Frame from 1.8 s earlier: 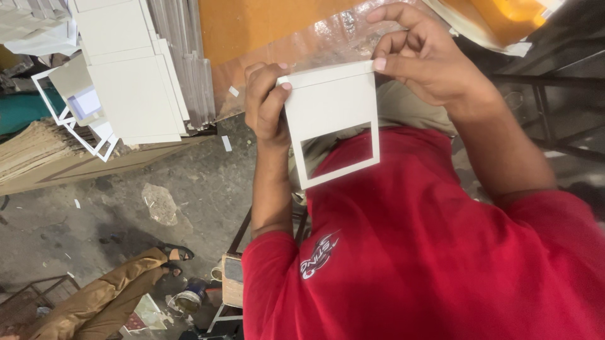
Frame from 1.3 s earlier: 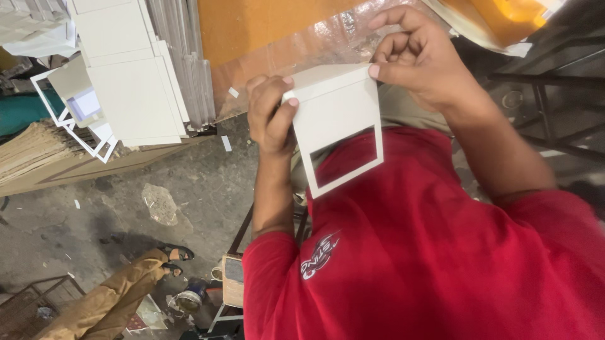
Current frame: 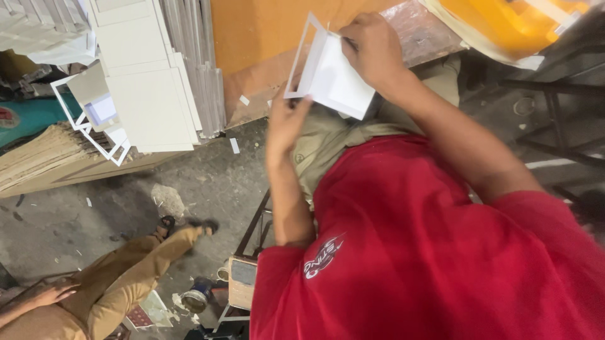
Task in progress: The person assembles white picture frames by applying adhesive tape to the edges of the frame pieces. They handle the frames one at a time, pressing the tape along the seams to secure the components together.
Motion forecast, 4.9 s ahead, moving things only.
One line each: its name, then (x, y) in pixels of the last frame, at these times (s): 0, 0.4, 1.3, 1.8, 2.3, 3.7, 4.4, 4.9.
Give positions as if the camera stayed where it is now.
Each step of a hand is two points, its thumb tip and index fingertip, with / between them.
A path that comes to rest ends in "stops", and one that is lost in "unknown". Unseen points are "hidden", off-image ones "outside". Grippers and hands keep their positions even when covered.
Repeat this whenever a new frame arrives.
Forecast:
white cardboard picture frame: (331, 72) (331, 69) (339, 69) (336, 62) (346, 62) (343, 62) stops
left hand: (306, 95)/(304, 76) (305, 54)/(315, 44) (322, 38)/(331, 42) (299, 33)/(296, 9) (313, 87)/(309, 72) (342, 92)/(340, 77) stops
right hand: (344, 42)/(342, 33) (346, 41)/(340, 33) (342, 42)/(338, 35) (340, 30)/(346, 23) unknown

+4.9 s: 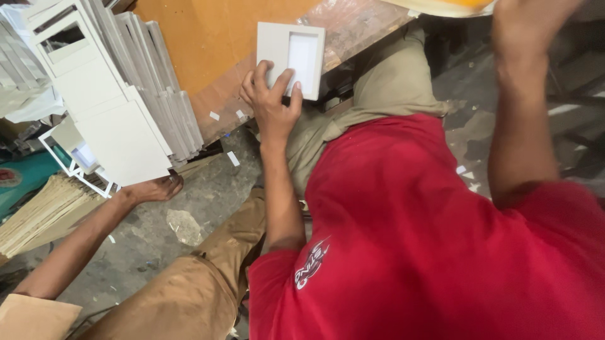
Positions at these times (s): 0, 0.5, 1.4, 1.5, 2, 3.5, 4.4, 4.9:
white cardboard picture frame: (290, 59) (294, 60) (282, 48) (280, 49) (278, 52) (278, 47) (281, 48) (267, 68)
left hand: (298, 86)/(292, 74) (302, 86)/(296, 71) (312, 74)/(304, 71) (309, 72)/(302, 71) (310, 67)/(302, 65) (311, 67)/(297, 53) (308, 75)/(235, 43) (308, 102)/(211, 71)
right hand: outside outside (320, 53)/(334, 30) (316, 52)/(332, 32) (312, 50)/(332, 38) (315, 48)/(331, 35) (316, 55)/(321, 35) (315, 77)/(314, 63)

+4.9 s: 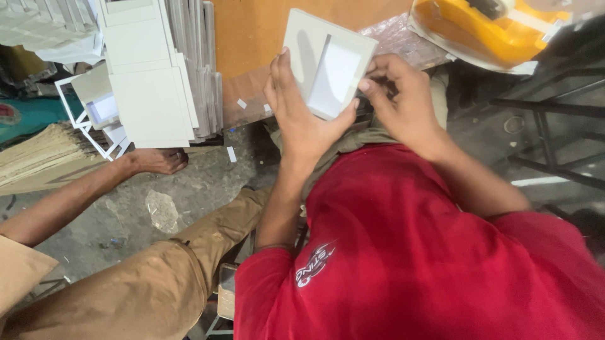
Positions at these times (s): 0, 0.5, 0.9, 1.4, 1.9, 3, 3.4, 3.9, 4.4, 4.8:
white cardboard picture frame: (327, 63) (337, 71) (340, 74) (337, 70) (340, 67) (318, 54) (320, 56) (324, 56) stops
left hand: (352, 104)/(284, 49) (362, 111)/(287, 56) (361, 115)/(291, 61) (356, 114)/(298, 70) (353, 120)/(321, 72) (330, 94)/(292, 64) (322, 96)/(294, 79) (322, 97)/(299, 78) (321, 101)/(302, 80) (323, 100)/(304, 79)
right hand: (364, 83)/(366, 71) (381, 82)/(375, 74) (366, 87)/(363, 76) (384, 99)/(375, 93) (382, 109)/(366, 99) (575, 24)/(573, 21) (543, 27)/(547, 19) (553, 26)/(560, 24) (563, 33)/(565, 32) (565, 33)/(568, 25)

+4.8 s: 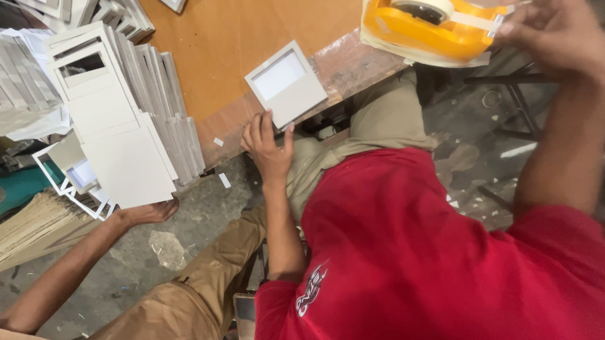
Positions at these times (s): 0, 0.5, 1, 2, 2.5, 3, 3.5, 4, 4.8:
white cardboard picture frame: (285, 84) (285, 82) (284, 83) (286, 77) (287, 80) (290, 77) (294, 99) (295, 105) (278, 83)
left hand: (292, 126)/(268, 110) (292, 127)/(268, 109) (292, 127)/(268, 110) (309, 107)/(286, 83) (312, 111)/(288, 84) (307, 109)/(263, 65) (317, 136)/(251, 104) (316, 148)/(245, 98) (287, 120)/(245, 69)
right hand: (503, 25)/(505, 17) (502, 29)/(506, 29) (509, 35)/(508, 36) (323, 94)/(339, 70) (315, 93)/(333, 72) (317, 94)/(334, 72) (333, 123)/(332, 114) (382, 93)/(385, 92) unknown

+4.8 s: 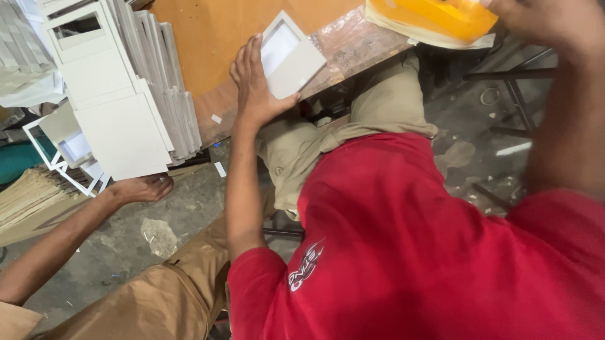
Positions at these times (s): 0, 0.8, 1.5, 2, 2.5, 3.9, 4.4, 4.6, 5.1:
white cardboard picture frame: (288, 55) (290, 55) (288, 55) (287, 53) (284, 55) (284, 50) (307, 51) stops
yellow tape dispenser: (435, 13) (435, 13) (435, 13) (434, 16) (434, 17) (417, 13) stops
left hand: (296, 96)/(257, 36) (296, 96)/(260, 38) (294, 97)/(263, 38) (286, 96)/(266, 35) (263, 91)/(273, 43) (268, 65)/(256, 52) (289, 46)/(271, 38) stops

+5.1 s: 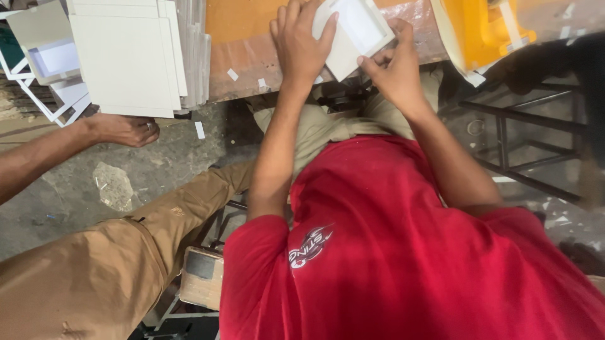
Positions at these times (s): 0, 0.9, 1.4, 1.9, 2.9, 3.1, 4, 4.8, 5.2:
white cardboard picture frame: (352, 32) (353, 38) (362, 48) (379, 57) (330, 54) (329, 53) (328, 51) (330, 50) (350, 22)
left hand: (336, 17)/outside (357, 86)/(323, 20) (367, 106)/(328, 32) (388, 139)/(352, 61) (311, 79)/(311, 71) (310, 78)/(309, 70) (310, 74)/(309, 66) (311, 73)/(309, 66) (332, 60)/(326, 54)
right hand: (362, 58)/(389, 23) (368, 68)/(371, 51) (393, 70)/(398, 54) (375, 82)/(383, 54) (519, 37)/(514, 44) (532, 35)/(523, 37) (512, 63)/(543, 50) (508, 58)/(541, 52) (441, 82)/(469, 57)

